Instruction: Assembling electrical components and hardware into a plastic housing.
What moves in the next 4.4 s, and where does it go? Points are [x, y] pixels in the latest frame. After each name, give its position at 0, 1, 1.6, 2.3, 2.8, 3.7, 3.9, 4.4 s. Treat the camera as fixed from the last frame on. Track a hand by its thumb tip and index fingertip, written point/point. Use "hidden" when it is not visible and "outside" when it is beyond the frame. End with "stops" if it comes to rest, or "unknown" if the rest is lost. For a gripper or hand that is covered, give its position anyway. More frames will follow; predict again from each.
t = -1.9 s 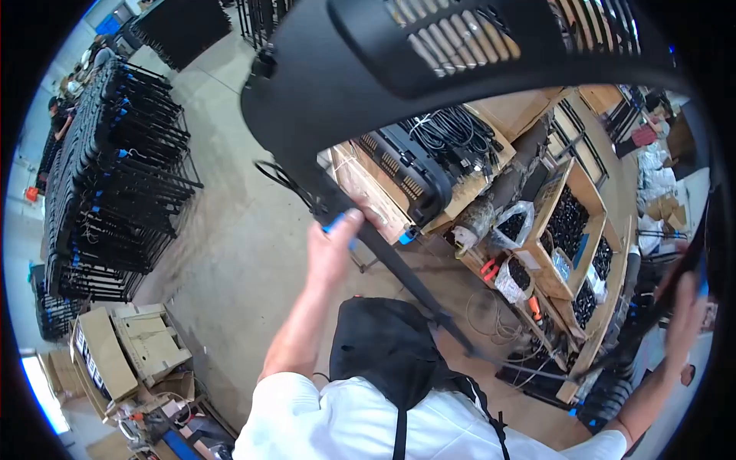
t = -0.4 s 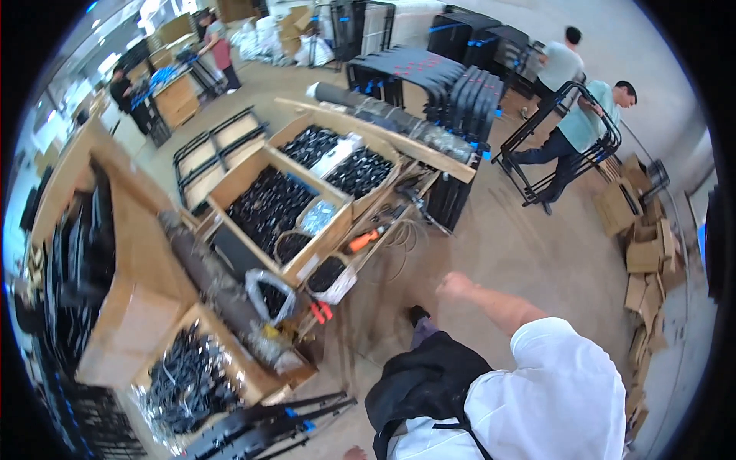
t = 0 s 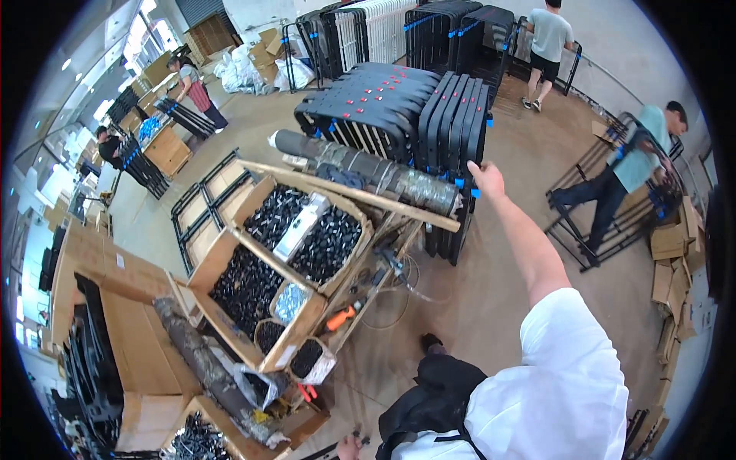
black U-shaped metal frame with blue tape: [473, 161] [522, 245] [363, 214] [319, 281] [328, 286] [324, 274] stops
pneumatic drill with air hose: [397, 267] [397, 267] [397, 267] [397, 267] [407, 271] [447, 152] stops
left hand: [352, 430]/[358, 434] [552, 260]/[545, 271] [278, 363]/[285, 365] [254, 417]/[253, 421] [238, 403]/[227, 404] [434, 132]/[442, 139] stops
right hand: [475, 166]/[485, 168] [527, 315]/[514, 319] [550, 193]/[544, 198] [408, 221]/[405, 219] [397, 267]/[405, 257] [447, 162]/[457, 169] stops

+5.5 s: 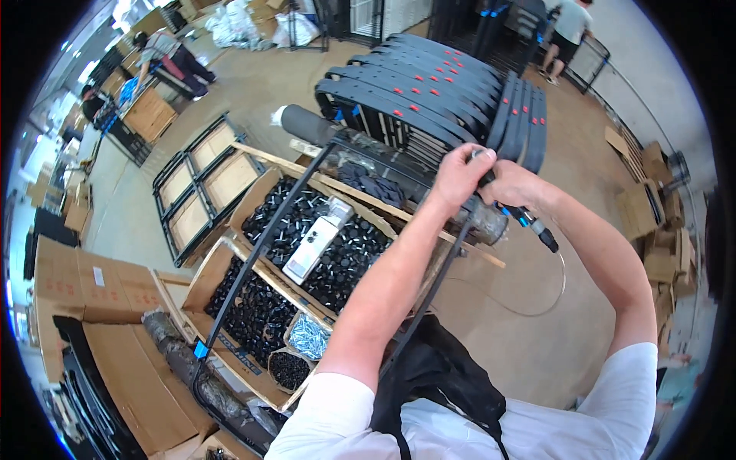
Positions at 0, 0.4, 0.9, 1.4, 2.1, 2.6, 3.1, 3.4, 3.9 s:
pneumatic drill with air hose: [497, 187] [343, 109] [331, 108] [330, 115] [327, 102] [235, 235] [235, 241] [237, 242] [231, 241]
left hand: [489, 154]/[489, 156] [328, 87]/[334, 91] [318, 90]/[325, 94] [317, 98]/[323, 100] [313, 84]/[318, 87] [209, 223]/[216, 220] [211, 229]/[219, 225] [214, 231]/[221, 228] [206, 228]/[217, 225]
right hand: [486, 197]/[486, 196] [339, 120]/[351, 126] [332, 118]/[343, 122] [328, 129]/[341, 131] [330, 117]/[332, 115] [235, 248]/[249, 245] [236, 253]/[251, 250] [240, 257]/[254, 251] [237, 253]/[240, 252]

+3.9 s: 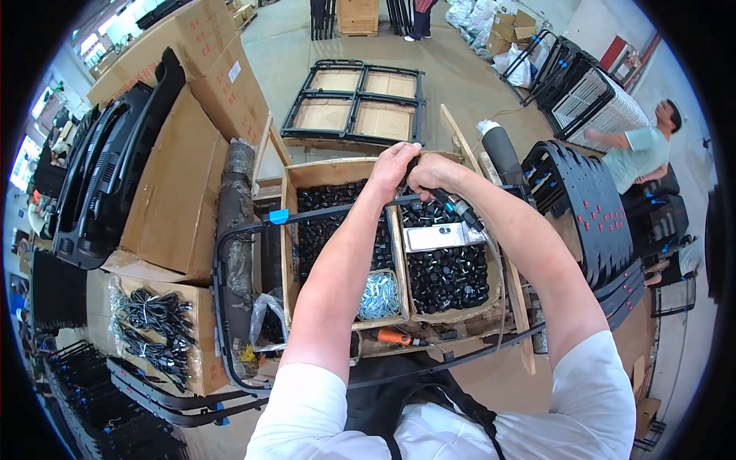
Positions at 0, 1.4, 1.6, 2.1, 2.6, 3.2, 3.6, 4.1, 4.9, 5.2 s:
pneumatic drill with air hose: [421, 175] [465, 391] [465, 391] [469, 386] [421, 357] [297, 286] [298, 280] [299, 277] [296, 280] [294, 284]
left hand: [418, 146]/[423, 153] [468, 374]/[467, 371] [467, 374]/[467, 372] [476, 376]/[475, 371] [419, 339]/[414, 340] [287, 263]/[289, 276] [289, 257]/[289, 270] [292, 253]/[282, 259] [294, 257]/[282, 266] [293, 262]/[281, 270]
right hand: [416, 187]/[416, 189] [457, 397]/[468, 391] [456, 400]/[466, 392] [459, 393]/[462, 379] [417, 376]/[422, 340] [305, 303]/[296, 272] [303, 296]/[300, 265] [301, 296]/[303, 259] [301, 297]/[298, 272] [300, 301]/[297, 275]

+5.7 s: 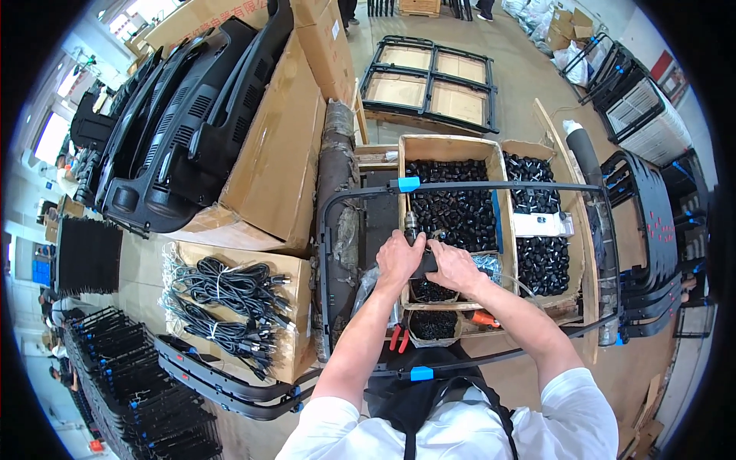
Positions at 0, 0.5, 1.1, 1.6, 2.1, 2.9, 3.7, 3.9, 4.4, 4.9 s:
pneumatic drill with air hose: [422, 258] [422, 254] [422, 248] [421, 252] [421, 279] [411, 403] [410, 394] [409, 394] [407, 399] [416, 403]
right hand: [431, 274]/[433, 245] [430, 271]/[432, 238] [429, 266]/[429, 236] [429, 268]/[427, 245] [434, 300]/[431, 272] [421, 418]/[421, 398] [416, 412]/[422, 390] [417, 411]/[419, 396] [419, 416]/[417, 406] [426, 420]/[427, 405]

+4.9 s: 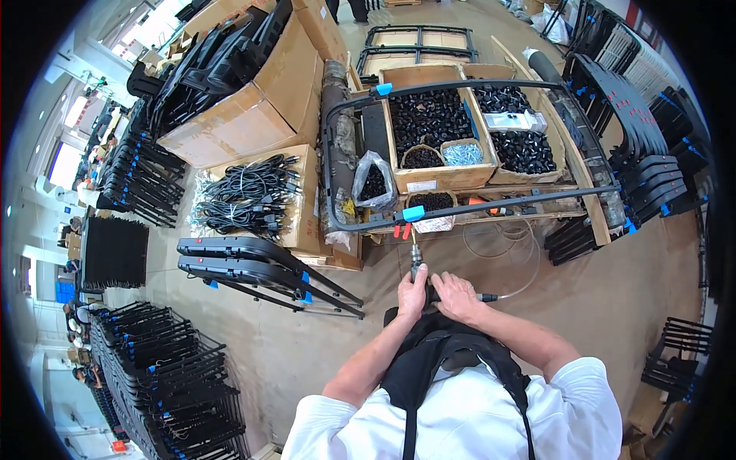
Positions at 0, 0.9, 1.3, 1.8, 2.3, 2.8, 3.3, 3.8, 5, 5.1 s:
pneumatic drill with air hose: [427, 287] [431, 274] [432, 276] [432, 277] [513, 260] [565, 201] stops
black threaded foot knob: hidden hidden hidden hidden hidden hidden [525, 112] [553, 86] stops
black threaded foot knob: hidden hidden hidden hidden hidden hidden hidden [554, 164] [614, 194] [614, 195]
left hand: [422, 265]/[425, 277] [426, 254]/[425, 266] [426, 254]/[426, 266] [426, 265]/[429, 274] [487, 241]/[482, 241] [503, 174]/[497, 167] [524, 112]/[525, 110] [554, 85]/[554, 82] stops
right hand: [439, 304]/[437, 280] [442, 293]/[442, 260] [443, 288]/[440, 273] [446, 296]/[440, 282] [512, 285]/[517, 265] [552, 225]/[559, 212] [510, 172]/[510, 173] [554, 166]/[549, 163] [615, 200]/[616, 192] [613, 199]/[616, 195]

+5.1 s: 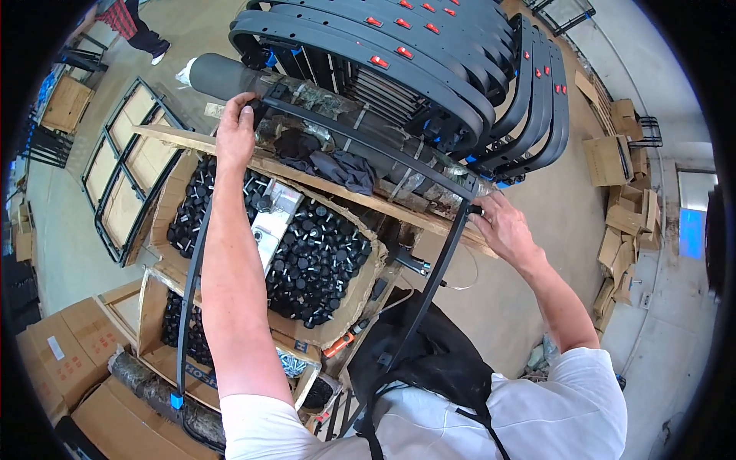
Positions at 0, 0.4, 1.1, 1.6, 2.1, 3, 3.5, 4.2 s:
right hand: [478, 220]/[476, 205] [473, 208]/[478, 196] [473, 214]/[478, 196] [471, 219]/[483, 204] [474, 215]/[479, 199] [476, 216]/[483, 200] [473, 214]/[482, 199] [472, 210]/[492, 203]

